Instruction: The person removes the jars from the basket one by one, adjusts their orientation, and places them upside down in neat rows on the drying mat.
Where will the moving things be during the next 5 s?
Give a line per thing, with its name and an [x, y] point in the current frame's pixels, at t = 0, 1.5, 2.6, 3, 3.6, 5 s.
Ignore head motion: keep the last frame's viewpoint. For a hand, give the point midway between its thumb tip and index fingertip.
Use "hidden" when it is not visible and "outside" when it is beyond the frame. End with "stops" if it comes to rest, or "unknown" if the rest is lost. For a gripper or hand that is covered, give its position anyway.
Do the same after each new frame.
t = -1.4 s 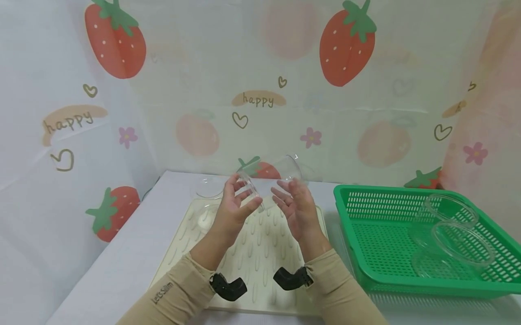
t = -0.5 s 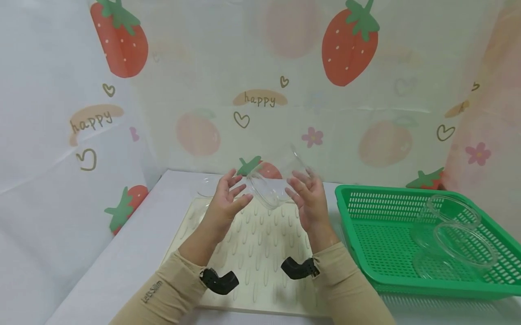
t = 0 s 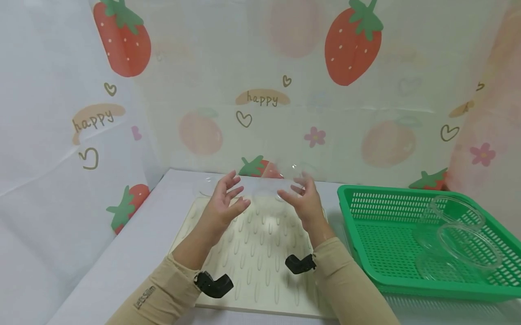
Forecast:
clear plastic jar: [283, 188] [271, 207] stops
left hand: [240, 185] [242, 193] [245, 181] [259, 166] [298, 164] [371, 198]
right hand: [285, 180] [274, 196] [286, 162] [316, 140] [389, 145] [464, 221]

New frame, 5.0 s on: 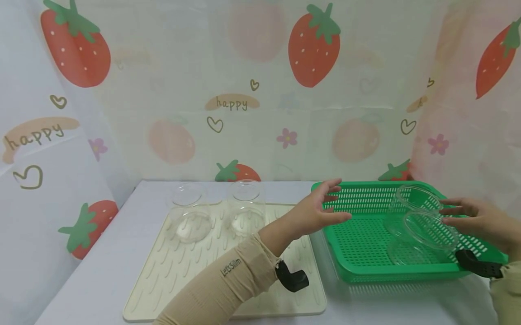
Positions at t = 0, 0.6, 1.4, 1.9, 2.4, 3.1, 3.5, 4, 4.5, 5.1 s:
clear plastic jar: [420, 241] [409, 241] [386, 240] [370, 242] [359, 240] [360, 240] [359, 241] [357, 238] [355, 232] [359, 226]
left hand: [337, 193] [332, 193] [324, 191] [321, 190] [318, 191] [315, 192] [313, 193] stops
right hand: [424, 208] [408, 213] [379, 213] [368, 216] [359, 215] [359, 221] [355, 221] [352, 221] [351, 214] [352, 206]

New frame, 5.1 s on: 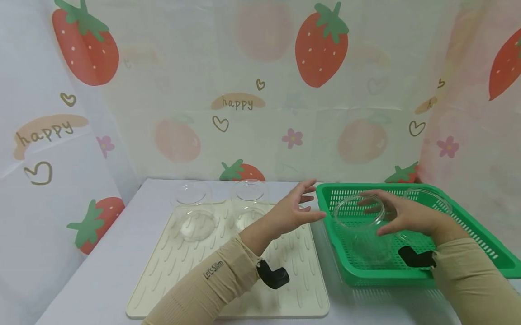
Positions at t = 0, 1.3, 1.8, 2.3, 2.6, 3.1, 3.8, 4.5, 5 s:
clear plastic jar: [364, 229] [319, 192] [286, 202] [269, 208] [268, 208] [268, 212] [265, 205] [241, 183] [235, 174]
left hand: [314, 193] [269, 183] [249, 186] [247, 191] [254, 201] [256, 208] [245, 200] [218, 180] [210, 173]
right hand: [357, 208] [313, 181] [277, 190] [259, 203] [258, 205] [257, 209] [259, 198] [265, 172] [267, 175]

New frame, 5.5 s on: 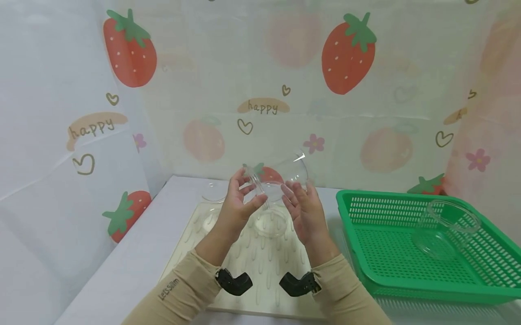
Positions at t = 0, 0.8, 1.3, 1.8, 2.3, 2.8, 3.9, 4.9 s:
clear plastic jar: [276, 177] [282, 180] [276, 180] [251, 189] [219, 207] [201, 237] [199, 252] [202, 248]
left hand: [253, 179] [259, 185] [239, 182] [210, 186] [180, 197] [167, 209] [164, 211] [209, 168]
right hand: [295, 178] [298, 174] [289, 172] [262, 177] [230, 196] [211, 221] [211, 234] [274, 157]

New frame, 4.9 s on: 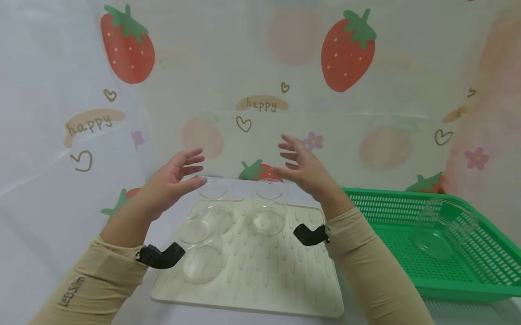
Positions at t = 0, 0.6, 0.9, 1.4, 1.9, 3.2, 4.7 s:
clear plastic jar: [443, 227] [443, 227] [443, 227] [443, 227] [443, 227] [417, 222] [376, 220]
left hand: [207, 165] [277, 159] [302, 160] [342, 174] [358, 188] [347, 190] [339, 192]
right hand: [272, 154] [346, 148] [387, 154] [440, 173] [452, 191] [418, 204] [375, 213]

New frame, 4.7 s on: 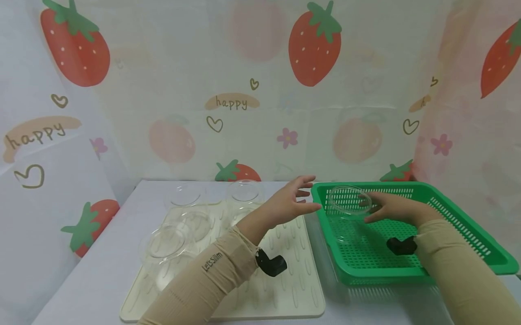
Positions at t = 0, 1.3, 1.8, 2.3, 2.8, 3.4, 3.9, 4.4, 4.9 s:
clear plastic jar: [349, 215] [344, 204] [344, 203] [348, 194] [344, 187] [311, 188] [286, 200] [272, 213] [266, 213]
left hand: [312, 189] [310, 189] [311, 189] [308, 186] [300, 181] [272, 176] [256, 190] [256, 205] [258, 207]
right hand: [350, 206] [338, 189] [337, 188] [342, 179] [339, 174] [304, 178] [281, 193] [267, 208] [260, 211]

